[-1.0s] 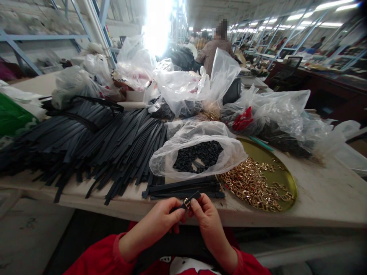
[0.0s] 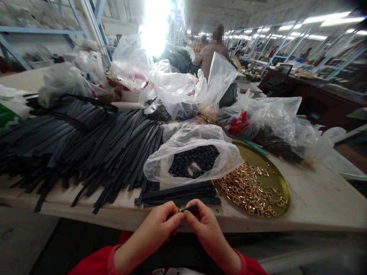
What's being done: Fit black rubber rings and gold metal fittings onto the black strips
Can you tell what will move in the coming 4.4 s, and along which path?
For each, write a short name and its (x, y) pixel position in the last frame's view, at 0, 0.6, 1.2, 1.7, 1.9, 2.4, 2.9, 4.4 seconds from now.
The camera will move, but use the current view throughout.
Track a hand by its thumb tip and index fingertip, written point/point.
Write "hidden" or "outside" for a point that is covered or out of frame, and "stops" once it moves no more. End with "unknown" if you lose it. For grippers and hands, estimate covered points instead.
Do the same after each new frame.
black strip: (183, 211) (177, 196) (174, 202) (174, 185) (174, 186) (178, 199) (172, 206) (180, 229)
gold metal buckle: (183, 211) hidden hidden hidden hidden hidden (176, 205) hidden
black rubber ring: hidden hidden hidden (185, 177) (184, 182) (179, 197) (180, 206) (180, 228)
left hand: (186, 213)/(178, 222) (181, 196)/(181, 200) (179, 202)/(178, 204) (176, 186)/(175, 194) (176, 186)/(176, 194) (179, 203)/(180, 210) (176, 207)/(175, 202) (186, 235)/(187, 221)
right hand: (184, 212)/(186, 216) (198, 161)/(198, 162) (200, 162)/(200, 163) (186, 172)/(187, 180) (185, 180)/(185, 188) (182, 199)/(183, 196) (188, 198)/(179, 203) (182, 224)/(186, 227)

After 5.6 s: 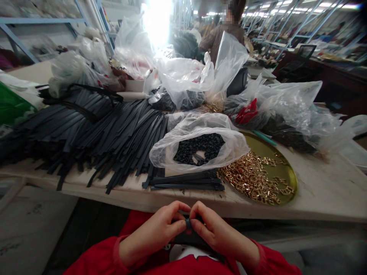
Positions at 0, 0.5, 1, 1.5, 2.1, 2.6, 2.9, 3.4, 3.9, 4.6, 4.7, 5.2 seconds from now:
black strip: (188, 225) (187, 232) (187, 234) (186, 240) (188, 241) (189, 241) (189, 237) (195, 175) (181, 177) hidden hidden hidden
black rubber ring: (189, 224) (187, 232) (187, 233) (186, 240) (189, 240) (189, 241) hidden hidden hidden hidden hidden hidden
left hand: (187, 223)/(192, 216) (184, 236)/(186, 246) (181, 235)/(183, 247) (184, 241)/(183, 257) (183, 241)/(185, 252) (184, 243)/(185, 254) (191, 243)/(189, 254) (182, 176)/(184, 178) (144, 144)/(142, 144) (189, 211)/(188, 210) (186, 203)/(187, 199) (174, 171)/(180, 171)
right hand: (191, 221)/(191, 223) (189, 230)/(181, 222) (192, 231)/(182, 218) (190, 239)/(186, 236) (193, 238)/(185, 229) (192, 240)/(183, 224) (188, 245)/(179, 225) (210, 172)/(212, 171) (207, 174)/(209, 167) (189, 179)/(191, 185) (188, 180)/(192, 186) (193, 153)/(192, 153)

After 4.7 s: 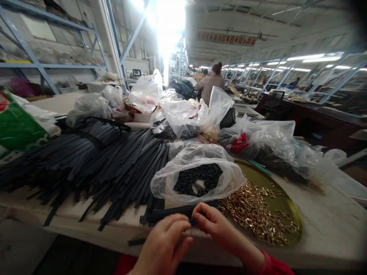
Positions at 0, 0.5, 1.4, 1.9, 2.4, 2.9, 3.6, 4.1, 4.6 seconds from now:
black strip: (163, 231) (165, 223) (184, 219) (186, 214) (186, 220) (188, 225) (191, 234) (191, 241) (194, 232)
black rubber ring: hidden hidden (200, 205) (196, 213) (196, 215) (193, 223) (193, 234) (188, 243) hidden
left hand: (191, 242)/(191, 238) (178, 204)/(183, 204) (189, 213)/(194, 219) (190, 212)/(192, 223) (185, 223)/(188, 231) (192, 229)/(193, 240) (194, 240)/(198, 253) (193, 245)/(193, 262) (195, 233)/(193, 222)
right hand: (192, 214)/(196, 222) (195, 182)/(193, 182) (200, 202)/(197, 202) (198, 212)/(196, 208) (198, 216)/(193, 208) (196, 220)/(193, 219) (196, 237)/(190, 233) (199, 232)/(197, 232) (192, 234)/(188, 239)

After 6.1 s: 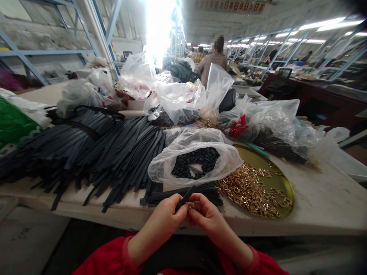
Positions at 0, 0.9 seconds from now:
gold metal buckle: (190, 205) (183, 209)
left hand: (188, 205)/(188, 211) (188, 213)/(185, 220)
right hand: (188, 211)/(186, 201) (188, 207)/(189, 215)

